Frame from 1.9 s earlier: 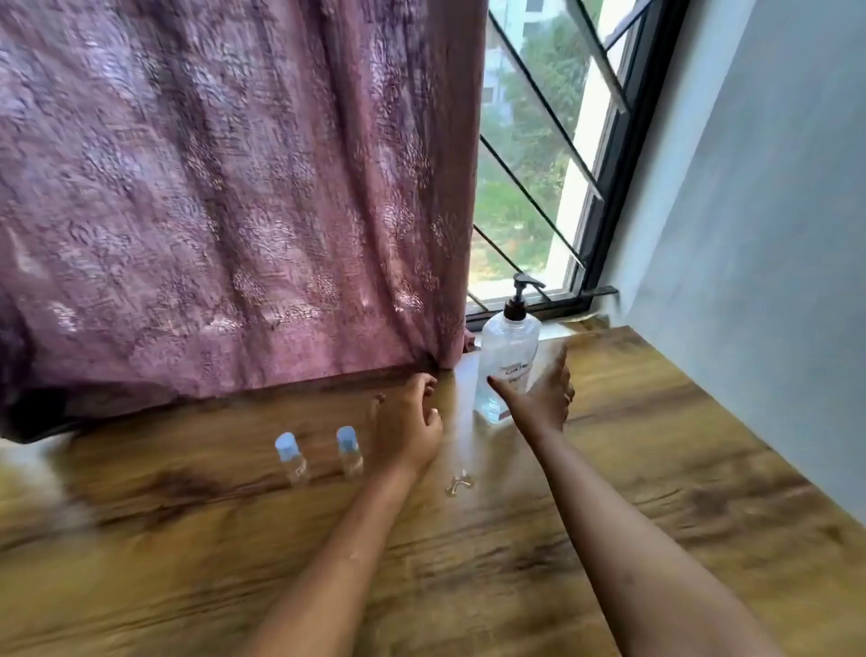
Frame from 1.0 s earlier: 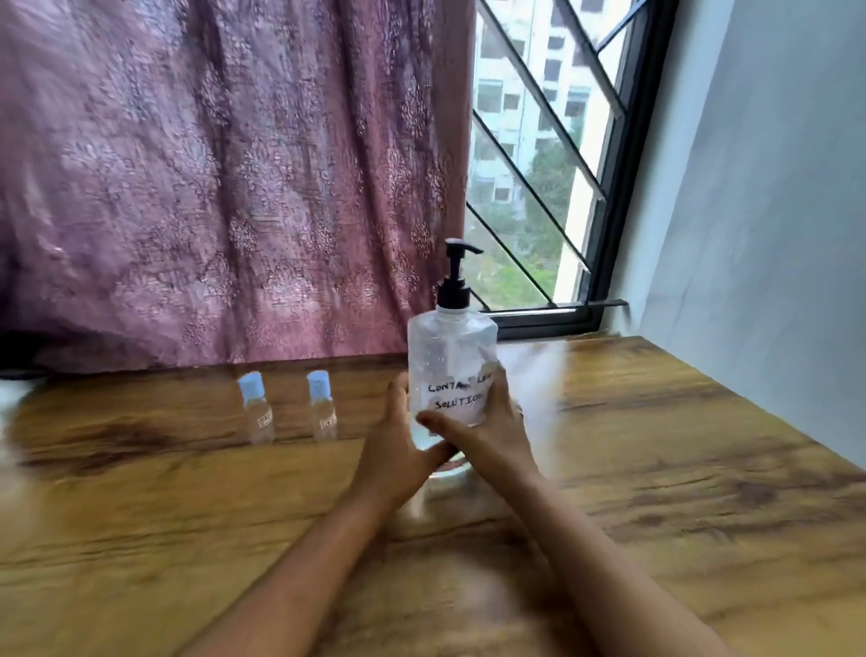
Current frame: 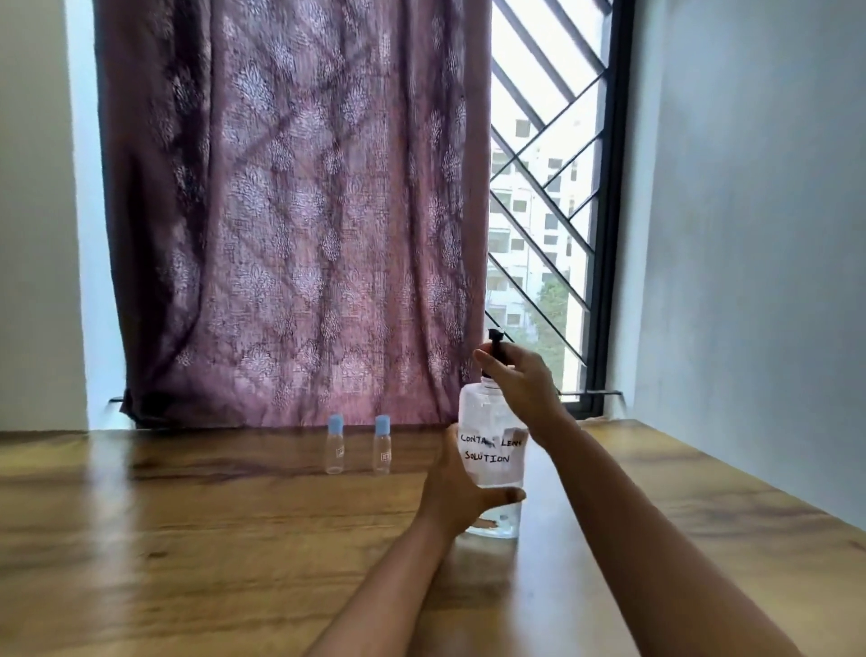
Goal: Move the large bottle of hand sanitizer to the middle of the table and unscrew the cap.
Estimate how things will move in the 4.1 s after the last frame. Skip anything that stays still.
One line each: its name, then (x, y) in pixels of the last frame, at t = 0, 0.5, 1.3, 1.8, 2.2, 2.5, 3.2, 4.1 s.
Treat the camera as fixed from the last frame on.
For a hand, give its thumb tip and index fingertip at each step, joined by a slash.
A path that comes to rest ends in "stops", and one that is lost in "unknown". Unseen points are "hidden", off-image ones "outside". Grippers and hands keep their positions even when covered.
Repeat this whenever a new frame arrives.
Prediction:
left hand: (528, 495)/(477, 433) (528, 490)/(479, 431) (486, 481)/(444, 421) (521, 498)/(472, 436) (518, 484)/(457, 437) (510, 480)/(471, 437) (500, 487)/(477, 436) (506, 484)/(470, 435)
right hand: (476, 353)/(472, 352) (475, 363)/(488, 358) (486, 359)/(505, 353) (499, 359)/(487, 347) (492, 363)/(493, 355) (503, 359)/(491, 348) (486, 362)/(494, 348) (482, 351)/(493, 344)

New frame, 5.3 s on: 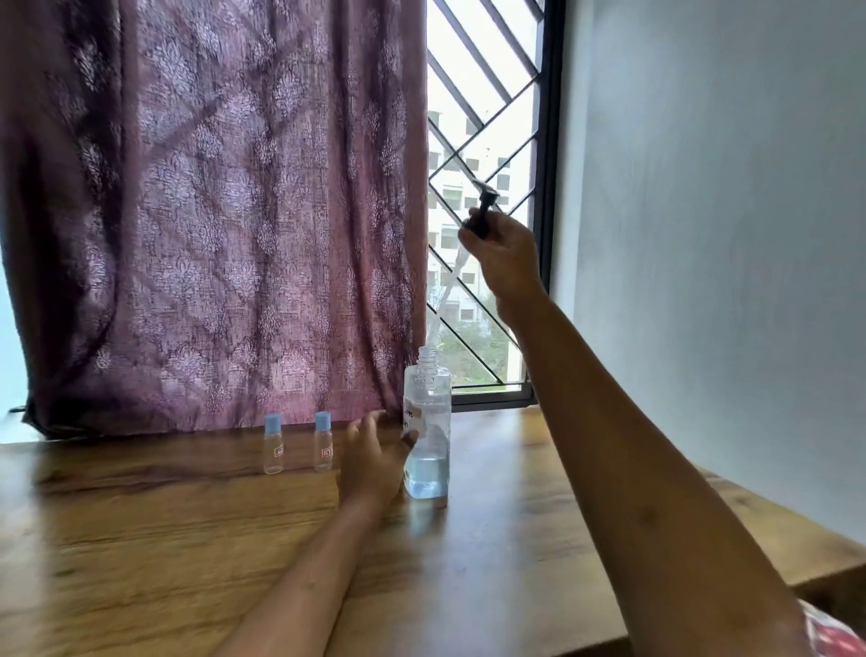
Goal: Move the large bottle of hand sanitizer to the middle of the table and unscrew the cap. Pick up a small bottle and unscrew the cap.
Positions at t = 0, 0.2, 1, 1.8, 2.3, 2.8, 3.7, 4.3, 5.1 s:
black pump cap with tube: (480, 217) (486, 185) (476, 478) (469, 486) stops
small clear bottle: (323, 451) (323, 451) (323, 451) (323, 451) (322, 450) (341, 478) (352, 480) (364, 481) (367, 482)
small blue cap: (322, 421) (322, 421) (322, 421) (322, 421) (322, 422) (336, 443) (353, 445) (361, 441) (364, 443)
left hand: (415, 432)/(383, 414) (392, 411)/(370, 402) (400, 450)/(381, 439) (307, 459)/(299, 449) (313, 460)/(301, 435) (365, 473)/(357, 446) (365, 480)/(357, 454) (373, 474)/(351, 434) (369, 478)/(350, 428)
right hand: (459, 239)/(465, 224) (464, 214)/(472, 191) (500, 473)/(464, 474) (329, 433)/(318, 425) (309, 433)/(313, 412) (332, 446)/(339, 425) (389, 462)/(384, 462) (350, 447)/(355, 435) (352, 450)/(361, 442)

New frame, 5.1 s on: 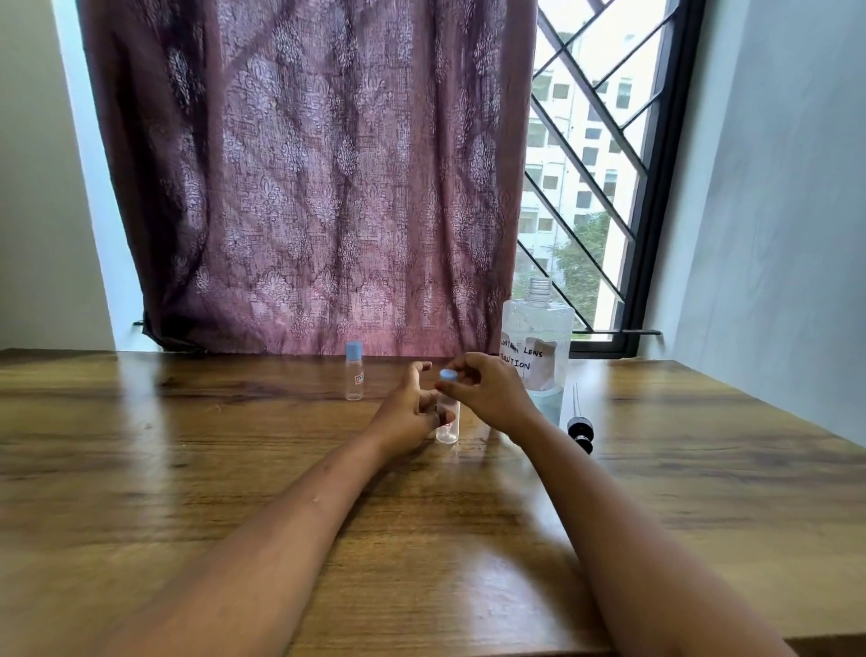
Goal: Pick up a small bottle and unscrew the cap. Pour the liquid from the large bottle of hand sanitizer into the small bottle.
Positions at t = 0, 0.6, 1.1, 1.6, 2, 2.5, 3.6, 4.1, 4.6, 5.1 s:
large clear labelled bottle: (534, 363) (534, 363) (534, 363) (534, 363) (534, 363) (533, 364) (503, 366) (508, 379) (508, 378) (512, 372)
small clear bottle: (448, 419) (442, 414) (428, 411) (422, 408) stops
small blue cap: (448, 378) (448, 375) (458, 375) (451, 416) (450, 428) stops
left hand: (452, 415)/(431, 362) (451, 412)/(431, 364) (428, 417)/(431, 388) (428, 418)/(417, 377) (427, 408)/(414, 371) (430, 386)/(414, 362) (415, 403)/(421, 387) (428, 401)/(411, 383) stops
right hand: (435, 384)/(445, 377) (445, 383)/(426, 363) (451, 381)/(445, 360) (441, 421)/(454, 410) (430, 419)/(446, 379) (499, 354)/(578, 324) (489, 398)/(503, 335) (504, 392)/(497, 342) (511, 385)/(490, 339) (520, 383)/(490, 338)

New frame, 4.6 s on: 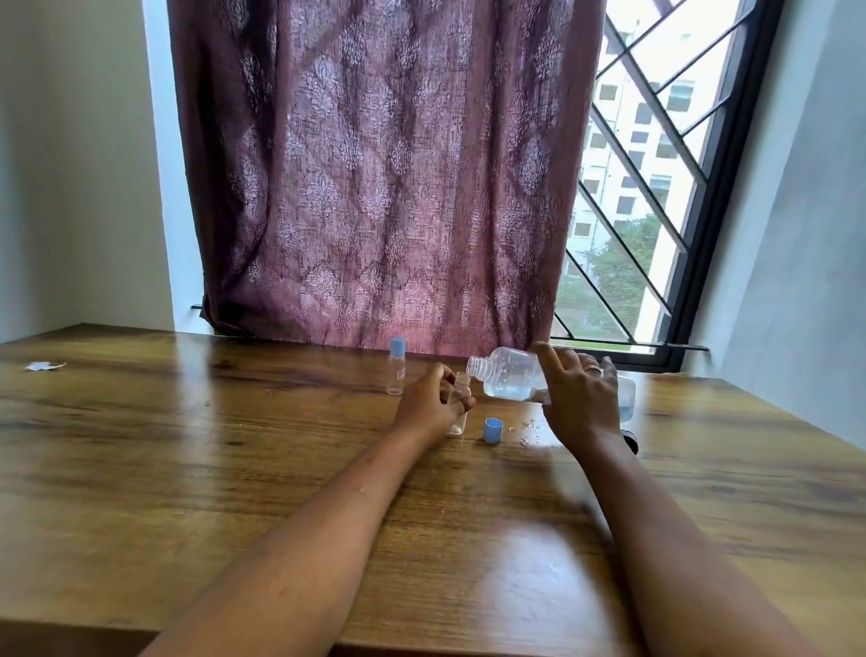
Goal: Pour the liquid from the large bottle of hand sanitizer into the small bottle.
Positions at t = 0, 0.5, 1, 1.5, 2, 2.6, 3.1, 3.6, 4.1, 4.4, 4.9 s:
right hand: (556, 392)/(538, 345) (567, 391)/(538, 344) (568, 390)/(539, 342) (568, 388)/(540, 340) (573, 387)/(539, 340) (575, 386)/(540, 339) (573, 384)/(539, 338) stops

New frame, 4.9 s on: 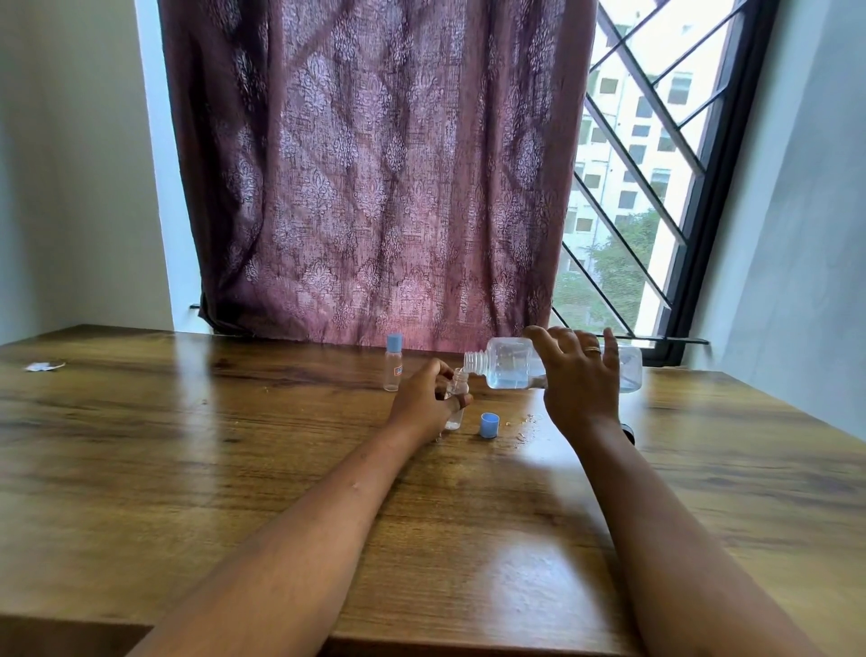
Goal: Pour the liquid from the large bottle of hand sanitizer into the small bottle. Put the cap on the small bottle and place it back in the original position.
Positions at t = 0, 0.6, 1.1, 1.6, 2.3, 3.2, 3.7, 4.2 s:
small blue cap: (489, 425) (489, 425) (489, 425) (489, 425) (489, 425) (488, 420) (483, 363) (468, 370)
left hand: (472, 397)/(456, 379) (471, 394)/(453, 377) (471, 395)/(451, 378) (455, 402)/(448, 382) (458, 400)/(451, 379) (462, 399)/(450, 376) (465, 402)/(464, 382) (469, 406)/(465, 385)
right hand: (565, 378)/(532, 329) (563, 376)/(531, 330) (554, 382)/(532, 333) (524, 372)/(572, 327) (515, 352)/(611, 299) (483, 427)/(477, 410) (475, 370)/(485, 360) (468, 377)/(467, 357)

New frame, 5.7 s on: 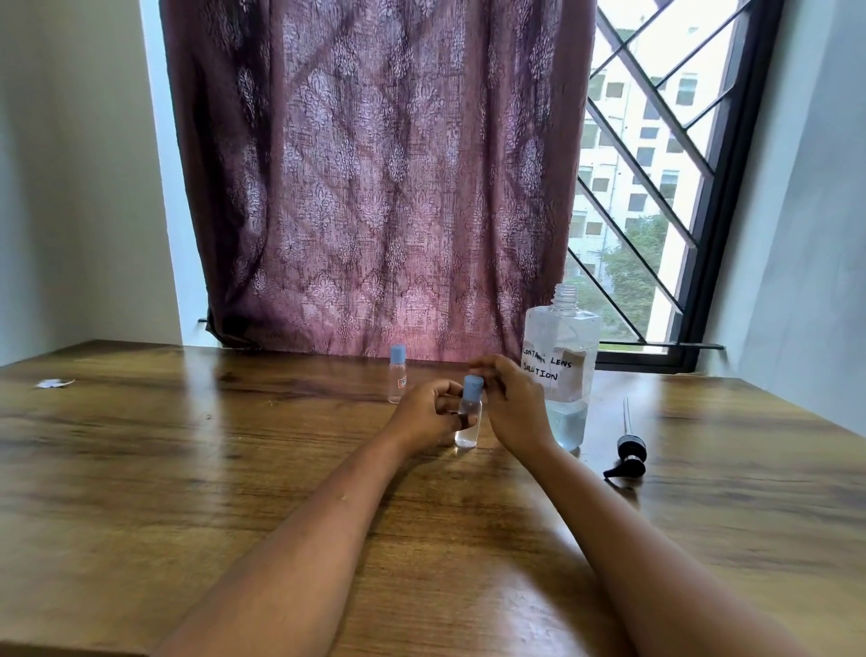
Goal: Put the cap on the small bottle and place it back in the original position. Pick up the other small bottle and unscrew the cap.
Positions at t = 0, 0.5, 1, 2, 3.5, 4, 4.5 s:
small clear bottle: (468, 421) (465, 422) (470, 424) (458, 392) (450, 383) stops
small blue cap: (472, 387) (469, 387) (472, 387) (464, 361) hidden (455, 356) (455, 356)
small clear bottle with blue cap: (396, 374) (396, 374) (396, 374) (396, 374) (424, 379) (454, 411) (461, 412)
left hand: (473, 422)/(470, 398) (473, 422)/(462, 402) (480, 423)/(476, 407) (398, 397)/(387, 373) (442, 408)/(431, 381) (466, 441)/(459, 416) (472, 438)/(467, 418)
right hand: (489, 384)/(473, 364) (466, 397)/(464, 355) (466, 394)/(464, 367) (456, 379)/(465, 363) (425, 364)/(420, 344) (453, 391)/(446, 373) (448, 393)/(452, 373)

